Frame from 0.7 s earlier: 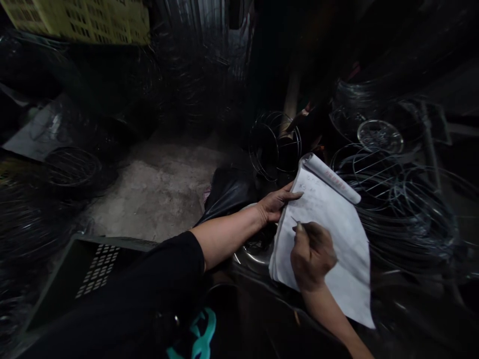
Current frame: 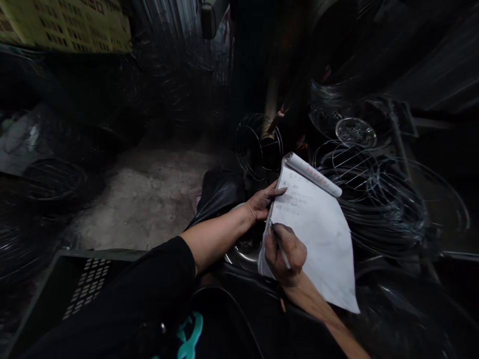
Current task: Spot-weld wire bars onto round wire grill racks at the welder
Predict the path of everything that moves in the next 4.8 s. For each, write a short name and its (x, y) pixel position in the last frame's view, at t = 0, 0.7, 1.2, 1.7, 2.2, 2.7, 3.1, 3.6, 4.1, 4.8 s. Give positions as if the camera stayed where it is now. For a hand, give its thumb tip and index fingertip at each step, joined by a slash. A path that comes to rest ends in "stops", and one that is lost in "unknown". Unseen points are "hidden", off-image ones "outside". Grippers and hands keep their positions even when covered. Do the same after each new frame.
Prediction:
thin pen: (280, 245) (279, 247) (278, 246) (278, 246) (311, 235) (305, 229) stops
right hand: (270, 235)/(269, 227) (269, 234)/(269, 226) (270, 233)/(269, 226) (270, 233)/(269, 227) (294, 224)/(296, 224) (290, 218)/(292, 220) (285, 220)/(288, 220) stops

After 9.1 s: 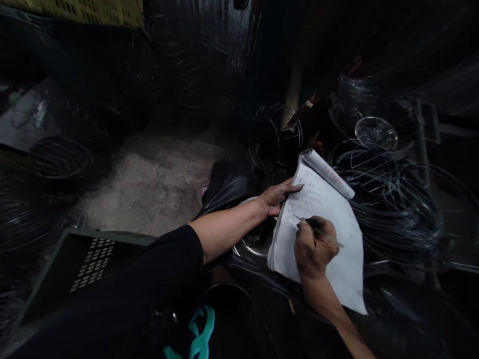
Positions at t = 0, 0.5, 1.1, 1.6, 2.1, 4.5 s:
thin pen: (319, 230) (319, 230) (318, 229) (343, 237) (338, 234) (332, 222)
right hand: (303, 220)/(305, 222) (304, 220)/(304, 222) (304, 219)/(303, 222) (323, 221)/(332, 226) (323, 220)/(326, 224) (329, 218)/(325, 214)

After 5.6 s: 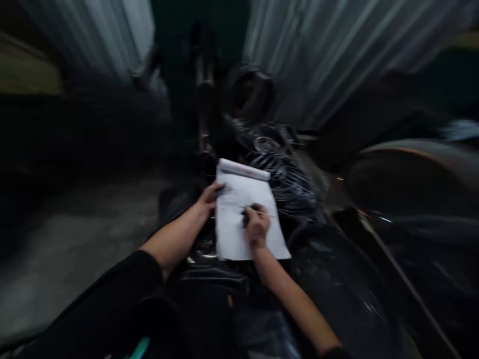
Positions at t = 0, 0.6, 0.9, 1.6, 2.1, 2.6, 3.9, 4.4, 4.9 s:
thin pen: (256, 212) (254, 212) (247, 212) (243, 215) (238, 210) (242, 212) (233, 216) (240, 217) (244, 215)
right hand: (244, 208)/(247, 208) (243, 206)/(250, 209) (237, 208)/(242, 209) (233, 210)/(237, 211) (230, 206)/(233, 205) (232, 208)/(235, 207) (222, 212)/(226, 212) (230, 212)/(234, 212) (235, 211)/(239, 211)

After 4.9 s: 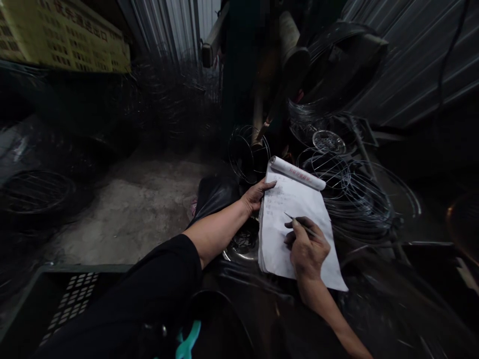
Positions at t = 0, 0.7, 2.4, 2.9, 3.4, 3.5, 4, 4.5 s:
thin pen: (304, 226) (312, 228) outside outside (342, 225) (316, 221) (302, 228) (298, 228)
right hand: (293, 218)/(295, 219) (301, 219)/(303, 220) outside outside (325, 214)/(326, 214) (306, 213)/(306, 214) (289, 218)/(291, 220) (288, 221)/(289, 221)

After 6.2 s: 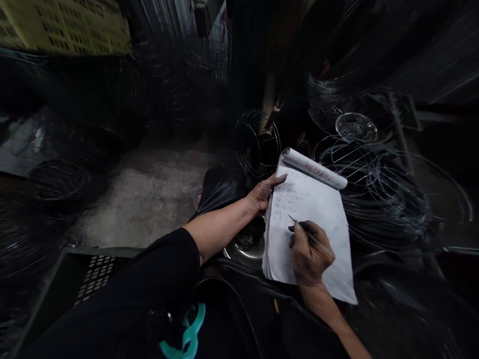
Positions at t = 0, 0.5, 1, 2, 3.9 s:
white paper notepad: (308, 223) (308, 224) (307, 224) (307, 224) (295, 219)
thin pen: hidden hidden (308, 233) (319, 215) (316, 236)
left hand: (286, 180)/(293, 174) (286, 180)/(294, 173) (282, 176)/(296, 179) (283, 176)/(296, 180) (280, 169)/(293, 172)

